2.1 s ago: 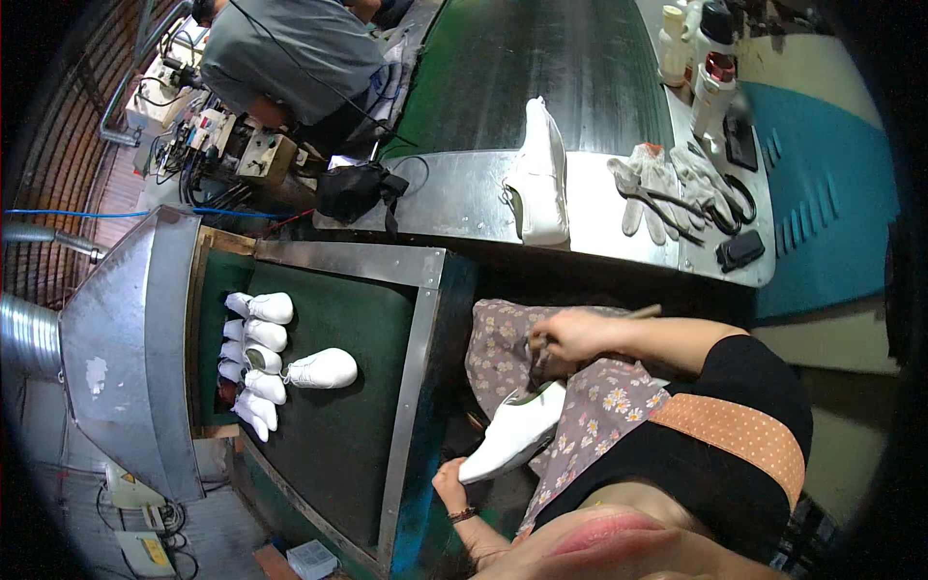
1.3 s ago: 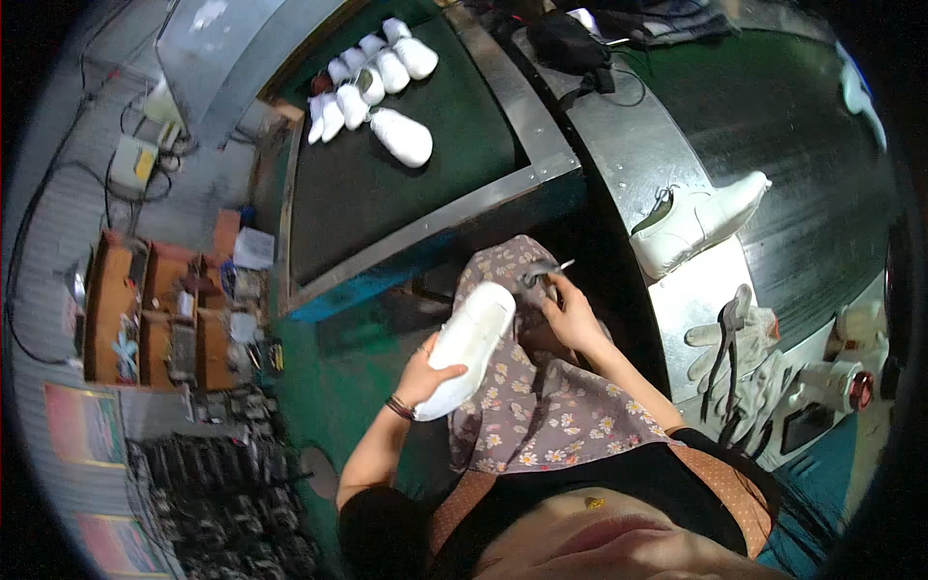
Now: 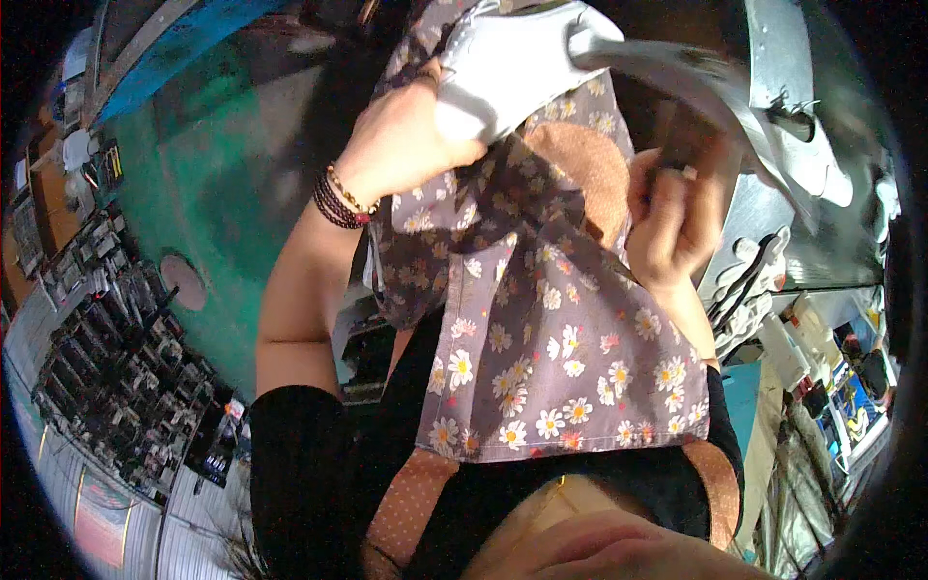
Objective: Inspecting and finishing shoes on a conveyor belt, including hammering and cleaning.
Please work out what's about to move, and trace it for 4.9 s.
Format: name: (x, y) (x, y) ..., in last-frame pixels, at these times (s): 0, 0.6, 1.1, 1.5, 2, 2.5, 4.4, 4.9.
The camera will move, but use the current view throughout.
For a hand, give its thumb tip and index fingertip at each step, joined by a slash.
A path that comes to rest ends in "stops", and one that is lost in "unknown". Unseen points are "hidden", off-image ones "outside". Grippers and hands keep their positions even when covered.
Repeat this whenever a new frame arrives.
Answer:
metal shoe hammer: (696, 101) (639, 162) (571, 151) (607, 106) (590, 111) (587, 113) (596, 109) (588, 114)
white lace-up shoe: (519, 65) (537, 69) (532, 80) (539, 93) stops
left hand: (474, 143)/(444, 78) (487, 149)/(460, 83) (442, 191)/(442, 64) outside/(722, 507) outside/(771, 489) (800, 553)/(808, 455) outside/(265, 565) unknown
right hand: (651, 172)/(683, 117) (623, 208)/(626, 179) (580, 196)/(573, 162) (603, 168)/(613, 124) (587, 173)/(594, 135) (579, 174)/(586, 136) (593, 165)/(607, 133) (585, 169)/(597, 138)

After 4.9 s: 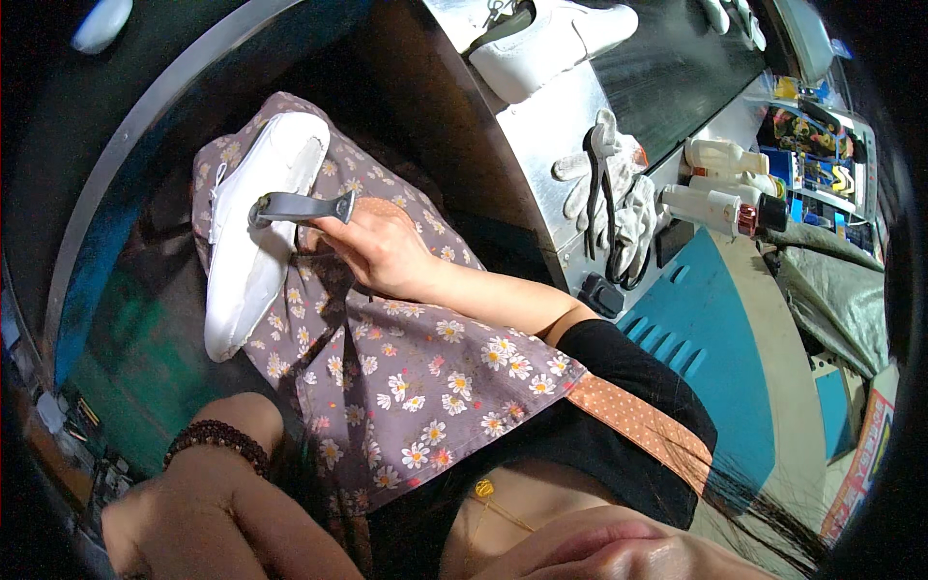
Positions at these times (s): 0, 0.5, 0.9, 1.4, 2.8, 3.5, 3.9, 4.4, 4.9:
metal shoe hammer: (300, 210) (292, 213) (294, 211) (311, 194) (329, 199) (435, 93) (317, 137) (209, 242) (273, 162)
white lace-up shoe: (258, 229) (258, 229) (258, 229) (258, 229) (268, 207) (272, 175) (267, 199) (279, 178) (270, 202)
right hand: (334, 246)/(316, 222) (330, 248)/(305, 225) (330, 251)/(305, 224) (339, 239)/(320, 213) (362, 221)/(338, 195) (409, 153)/(429, 89) (331, 192)/(302, 144) (308, 243)/(226, 230) (314, 201)/(268, 173)

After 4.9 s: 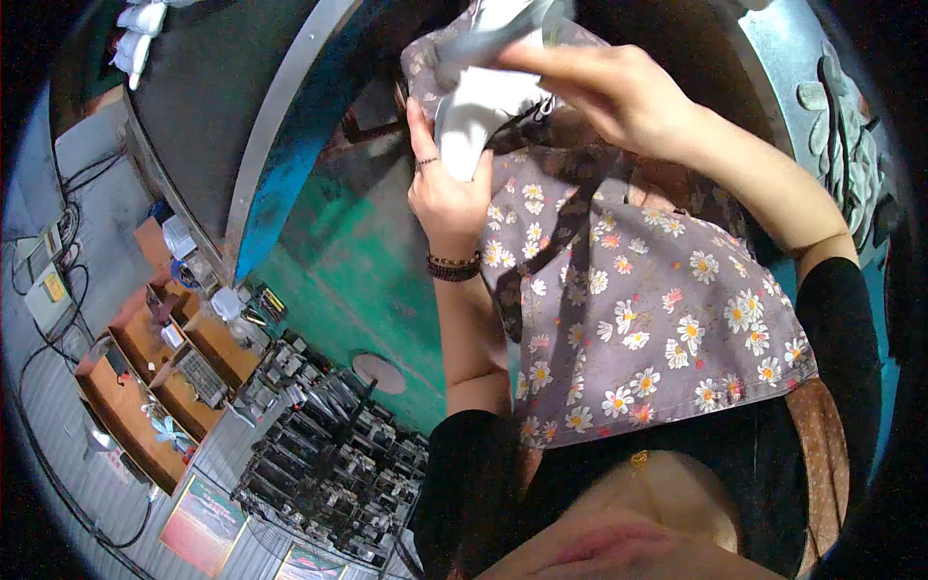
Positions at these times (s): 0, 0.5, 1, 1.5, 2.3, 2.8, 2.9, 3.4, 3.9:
metal shoe hammer: (490, 43) outside outside (548, 92) (559, 90) (530, 72) (545, 64) (557, 60) (591, 47)
white lace-up shoe: (490, 90) (477, 75) (461, 60) (317, 128) (106, 111) stops
white lace-up shoe: outside outside outside outside outside (157, 13) (175, 9) (155, 107) (445, 48)
left hand: (489, 156)/(410, 106) (468, 151)/(406, 97) (460, 149)/(408, 105) (372, 231)/(373, 183) (174, 21)/(168, 44) (193, 16)/(167, 21) (210, 16)/(192, 13) (217, 266)/(220, 91) (464, 203)/(345, 69)
right hand: (546, 87)/(487, 54) (569, 39)/outside (573, 36)/outside (604, 118)/(576, 87) (616, 132)/(593, 100) (586, 115)/(561, 74) (598, 106)/(571, 61) (600, 101)/(582, 51) (635, 100)/(621, 58)

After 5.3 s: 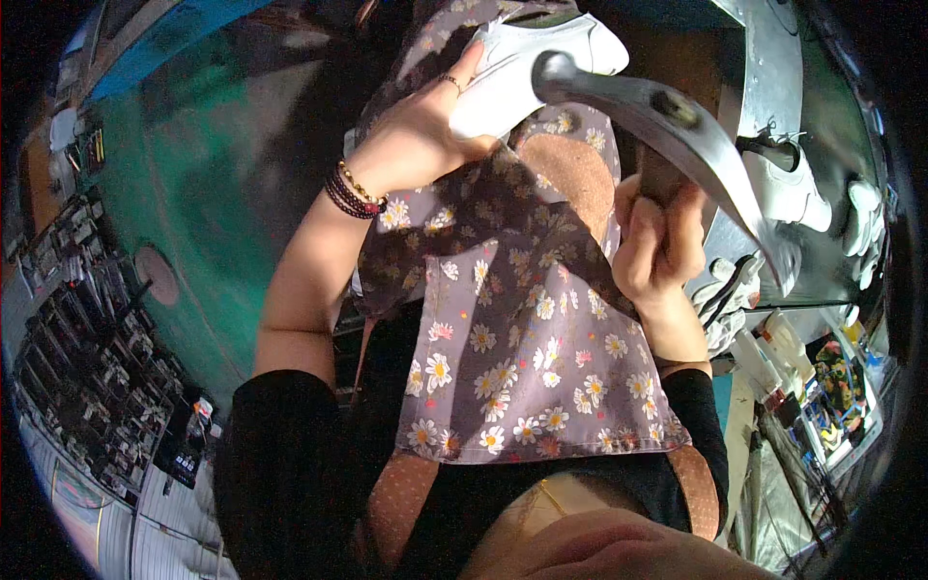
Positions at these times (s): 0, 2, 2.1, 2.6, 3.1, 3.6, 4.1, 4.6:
metal shoe hammer: (664, 123) (671, 127) (668, 112) (544, 97) (598, 133) (574, 111) (642, 139) (586, 141)
white lace-up shoe: (525, 72) (496, 84) (492, 98) (525, 87) (514, 95) (506, 98) (498, 67) hidden
left hand: (485, 143)/(468, 50) (417, 95)/(415, 98) (412, 74)/(417, 72) (451, 138)/(454, 67) (419, 144)/(422, 84) (420, 142)/(420, 78) (413, 155)/(402, 100) outside
right hand: (625, 195)/(636, 163) (635, 175)/(667, 142) (634, 174)/(668, 141) (546, 159)/(543, 113) (565, 200)/(582, 176) (572, 170)/(571, 133) (611, 177)/(630, 151) (579, 188)/(593, 152)

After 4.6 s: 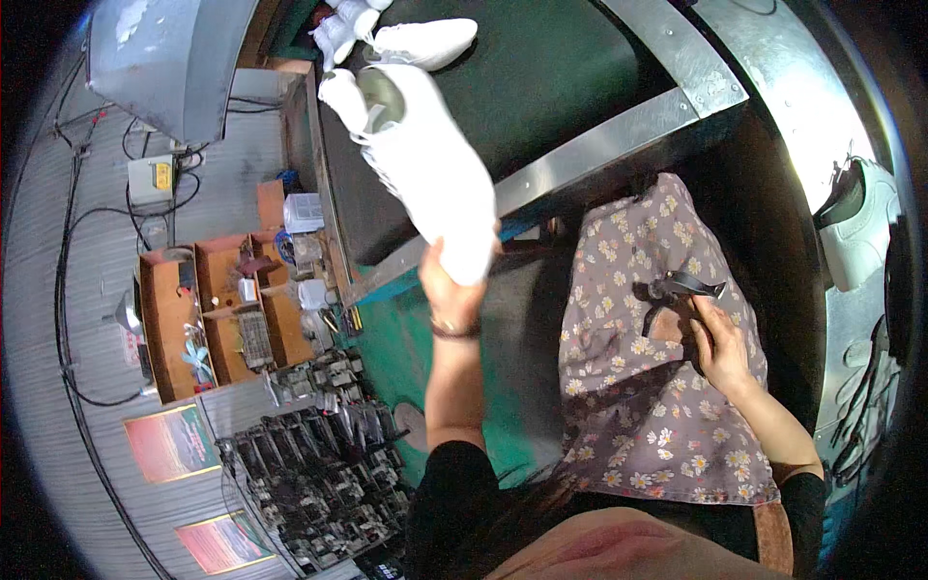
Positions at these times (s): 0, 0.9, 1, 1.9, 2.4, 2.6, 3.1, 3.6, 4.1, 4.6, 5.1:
metal shoe hammer: (690, 290) (675, 289) (678, 287) (689, 276) (730, 281) (819, 233) (743, 259) (671, 312) (732, 271) (730, 262) (775, 273)
white lace-up shoe: (428, 167) (359, 68) stops
white lace-up shoe: (426, 43) (399, 39) (408, 50) (630, 287) (655, 242) (655, 248) (653, 278) (660, 273) (652, 283) (648, 284) (641, 303)
left hand: (433, 235)/(460, 207) (448, 61)/(432, 35) (443, 96)/(420, 63) (616, 330)/(612, 269) (642, 300)/(606, 234) (643, 309)/(616, 237) (644, 323)/(607, 241) (642, 340)/(636, 265) (638, 337)/(612, 249) (638, 339)/(611, 247) (607, 349)/(610, 264)
right hand: (698, 325)/(696, 296) (694, 333)/(693, 289) (697, 329)/(695, 285) (692, 321)/(695, 283) (739, 323)/(738, 286) (817, 322)/(824, 262) (734, 323)/(740, 283) (702, 357)/(683, 327) (725, 322)/(721, 289) (736, 304)/(726, 273) (759, 317)/(770, 293)

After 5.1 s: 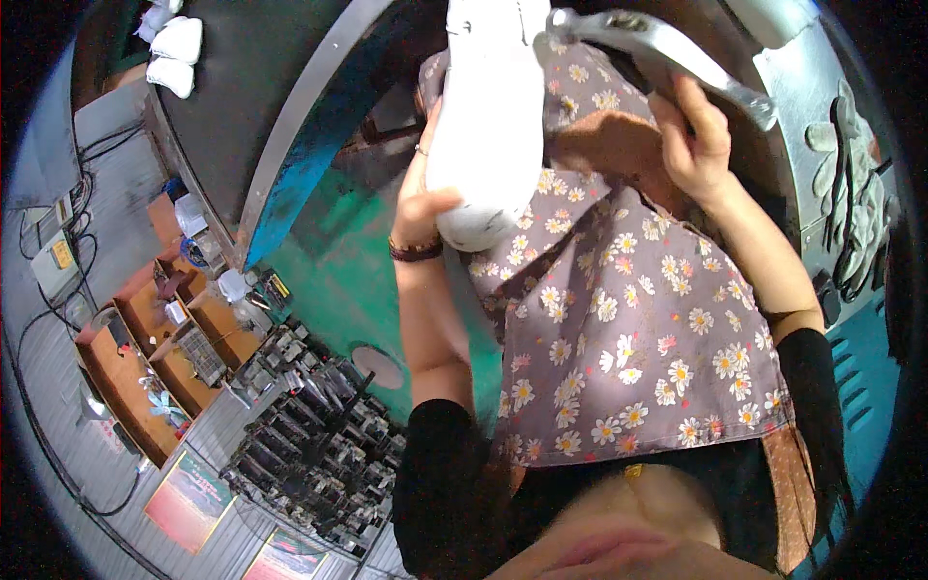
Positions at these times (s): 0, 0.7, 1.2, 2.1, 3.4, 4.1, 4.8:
metal shoe hammer: (655, 49) (508, 50) (531, 70) (603, 54) (688, 14) (638, 63) (664, 71)
white lace-up shoe: (490, 123) (531, 103) (514, 127) (527, 104) (502, 115) (419, 77) (197, 54)
left hand: (471, 187)/(447, 100) (509, 158)/(475, 96) (516, 160)/(483, 102) (500, 168)/(452, 122) (492, 185)/(470, 150) (422, 166)/(425, 104) (194, 120)/(221, 91)
right hand: (655, 105)/(657, 70) (580, 100)/(536, 62) (572, 140)/(510, 95) (633, 84)/(647, 16) (695, 32)/outside (652, 115)/(649, 72) (684, 120)/(680, 77)

